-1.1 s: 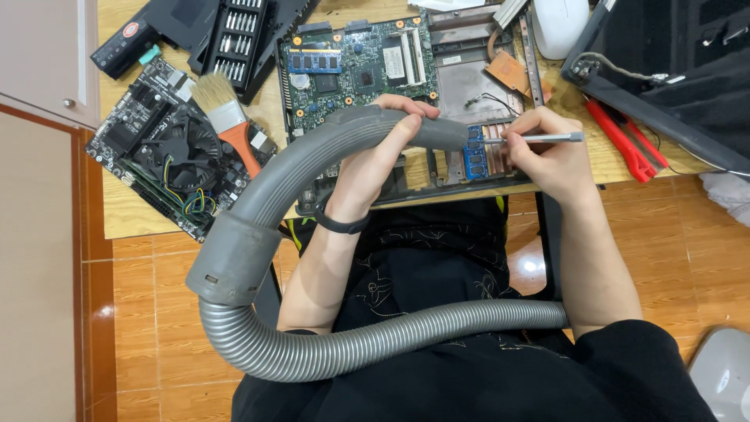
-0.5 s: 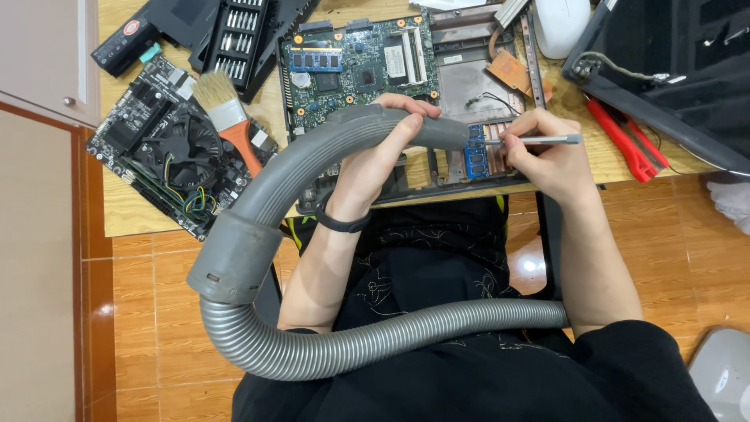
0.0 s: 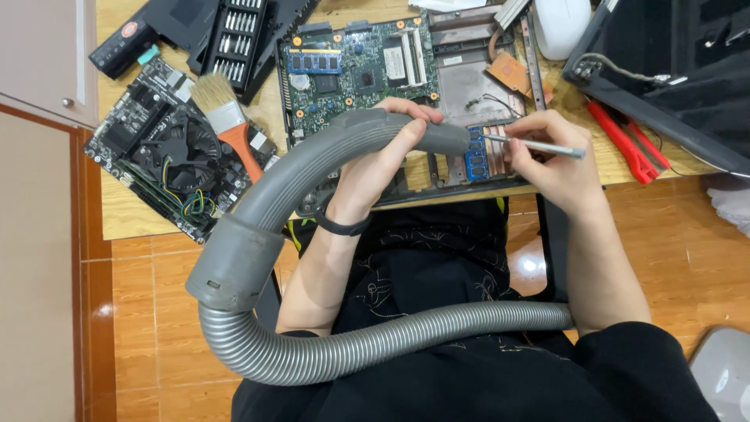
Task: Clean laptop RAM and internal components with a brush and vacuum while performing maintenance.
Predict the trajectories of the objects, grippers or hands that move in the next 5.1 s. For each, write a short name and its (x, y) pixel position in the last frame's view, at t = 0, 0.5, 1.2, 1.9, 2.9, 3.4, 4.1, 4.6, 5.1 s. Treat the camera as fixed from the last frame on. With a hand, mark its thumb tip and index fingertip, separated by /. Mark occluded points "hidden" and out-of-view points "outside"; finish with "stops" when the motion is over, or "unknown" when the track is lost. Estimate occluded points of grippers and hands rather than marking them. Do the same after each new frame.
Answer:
silver precision screwdriver: (534, 145) (534, 164) (525, 173) (519, 170) stops
right hand: (510, 143)/(511, 134) (512, 156)/(519, 149) (501, 157)/(515, 157) (496, 155)/(509, 154) stops

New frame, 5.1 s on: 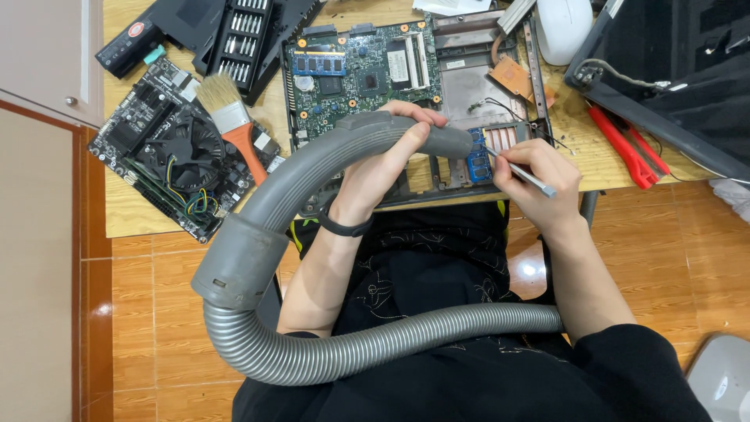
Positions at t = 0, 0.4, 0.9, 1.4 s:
silver precision screwdriver: (518, 171) (524, 170) (540, 136) (526, 146)
right hand: (497, 156)/(507, 156) (501, 156)/(511, 155) (522, 138)/(518, 134) (515, 143)/(509, 145)

